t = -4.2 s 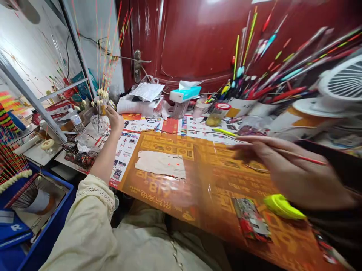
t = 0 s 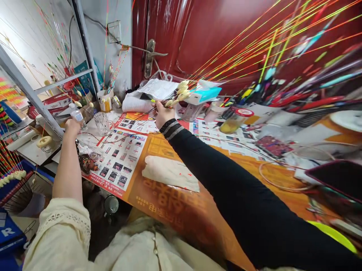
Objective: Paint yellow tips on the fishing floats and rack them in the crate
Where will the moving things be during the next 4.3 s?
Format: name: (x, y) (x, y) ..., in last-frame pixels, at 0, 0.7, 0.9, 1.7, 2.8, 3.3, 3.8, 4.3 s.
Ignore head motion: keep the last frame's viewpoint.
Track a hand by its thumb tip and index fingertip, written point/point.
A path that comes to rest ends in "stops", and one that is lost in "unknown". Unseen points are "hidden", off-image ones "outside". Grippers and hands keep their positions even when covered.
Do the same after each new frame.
paintbrush with yellow tip: (156, 102) (180, 127) (193, 145) (276, 267) (266, 249) (268, 252) (275, 251) (269, 237)
bunch of cream fishing floats: (182, 91) (213, 115) (225, 123) (179, 166) (183, 170) (177, 168) (181, 167) (181, 167)
right hand: (156, 98)/(157, 102) (180, 121)/(179, 123) (192, 139)/(189, 135) outside/(271, 259) (257, 252)/(253, 236) (261, 253)/(253, 238) (266, 252)/(257, 235) (250, 239)/(257, 221)

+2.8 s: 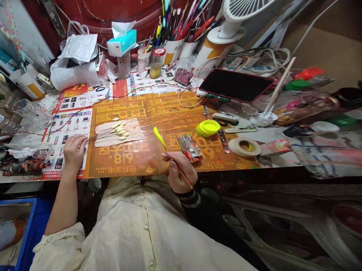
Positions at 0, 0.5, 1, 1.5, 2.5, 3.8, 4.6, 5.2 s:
paintbrush with yellow tip: (173, 158) (174, 159) (176, 156) (172, 150) (170, 158) (173, 147) (208, 155) (301, 140)
single cream fishing float: hidden hidden (118, 145) (117, 148) (122, 161) (116, 154) stops
left hand: (87, 139)/(89, 138) (103, 135)/(103, 137) (95, 143)/(96, 143) (95, 153)/(96, 152) (77, 170)/(83, 163) (108, 157)/(111, 149) (105, 157)/(109, 151) (106, 157)/(109, 151)
right hand: (169, 163)/(165, 155) (171, 162)/(166, 155) (172, 160)/(167, 152) (165, 157)/(165, 143) (165, 165)/(167, 152) (167, 158)/(171, 142) (202, 166)/(201, 151) (299, 133)/(274, 133)

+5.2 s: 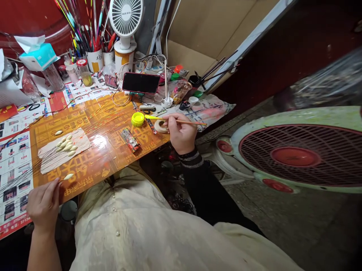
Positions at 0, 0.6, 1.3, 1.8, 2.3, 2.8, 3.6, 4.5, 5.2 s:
paintbrush with yellow tip: (174, 120) (167, 116) (153, 114) (161, 116) (163, 114) (176, 124) (145, 134) (150, 134) (148, 164)
left hand: (60, 185)/(58, 178) (61, 184)/(58, 175) (61, 184)/(58, 176) (62, 184)/(58, 176) (63, 185)/(59, 176) (64, 186)/(58, 176) (111, 161)/(112, 150) (112, 155)/(115, 148) (111, 154)/(113, 149)
right hand: (171, 117)/(164, 119) (162, 114)/(156, 116) (149, 112)/(145, 116) (157, 115)/(153, 117) (159, 109)/(153, 114) (175, 121)/(165, 120) (129, 149)/(146, 131) (136, 144)/(151, 127) (146, 165)/(144, 160)

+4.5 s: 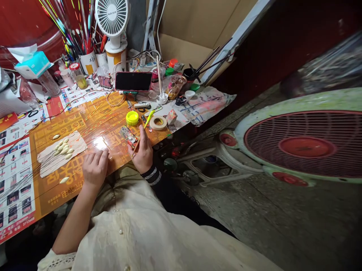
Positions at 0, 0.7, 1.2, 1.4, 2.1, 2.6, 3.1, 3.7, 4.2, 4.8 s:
paintbrush with yellow tip: (142, 133) (142, 163) (142, 162) (142, 162) (144, 161) (140, 165) (136, 166) (138, 166) (132, 172) (131, 171)
right hand: (129, 144)/(142, 127) (141, 165)/(137, 160) (139, 163)/(136, 157) (139, 163)/(135, 157) (141, 162)/(139, 154) (138, 168)/(134, 162) (134, 170)/(129, 163) (136, 168)/(132, 162) (130, 173)/(125, 169) (129, 173)/(123, 167)

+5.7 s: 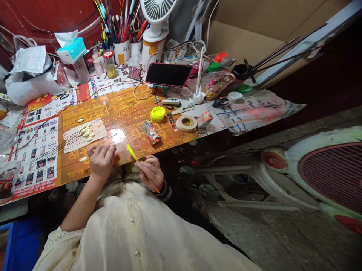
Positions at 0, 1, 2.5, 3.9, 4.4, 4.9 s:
paintbrush with yellow tip: (143, 168) (140, 167) (134, 170) (129, 172) (124, 176) (122, 175)
left hand: (116, 150)/(116, 146) (114, 151)/(115, 147) (110, 153)/(111, 150) (105, 155)/(107, 151) (101, 157)/(103, 153) (101, 157)/(103, 153)
right hand: (141, 169)/(136, 163) (139, 169)/(134, 161) (133, 171)/(128, 165) (128, 174)/(123, 168) (123, 175)/(115, 172) (122, 175)/(114, 170)

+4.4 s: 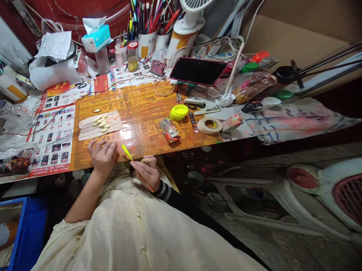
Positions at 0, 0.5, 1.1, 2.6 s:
left hand: (115, 147)/(118, 143) (116, 147)/(118, 143) (112, 148)/(114, 144) (107, 151)/(109, 146)
right hand: (136, 168)/(130, 163) (134, 167)/(129, 161) (134, 169)/(130, 164) (129, 170)/(123, 165)

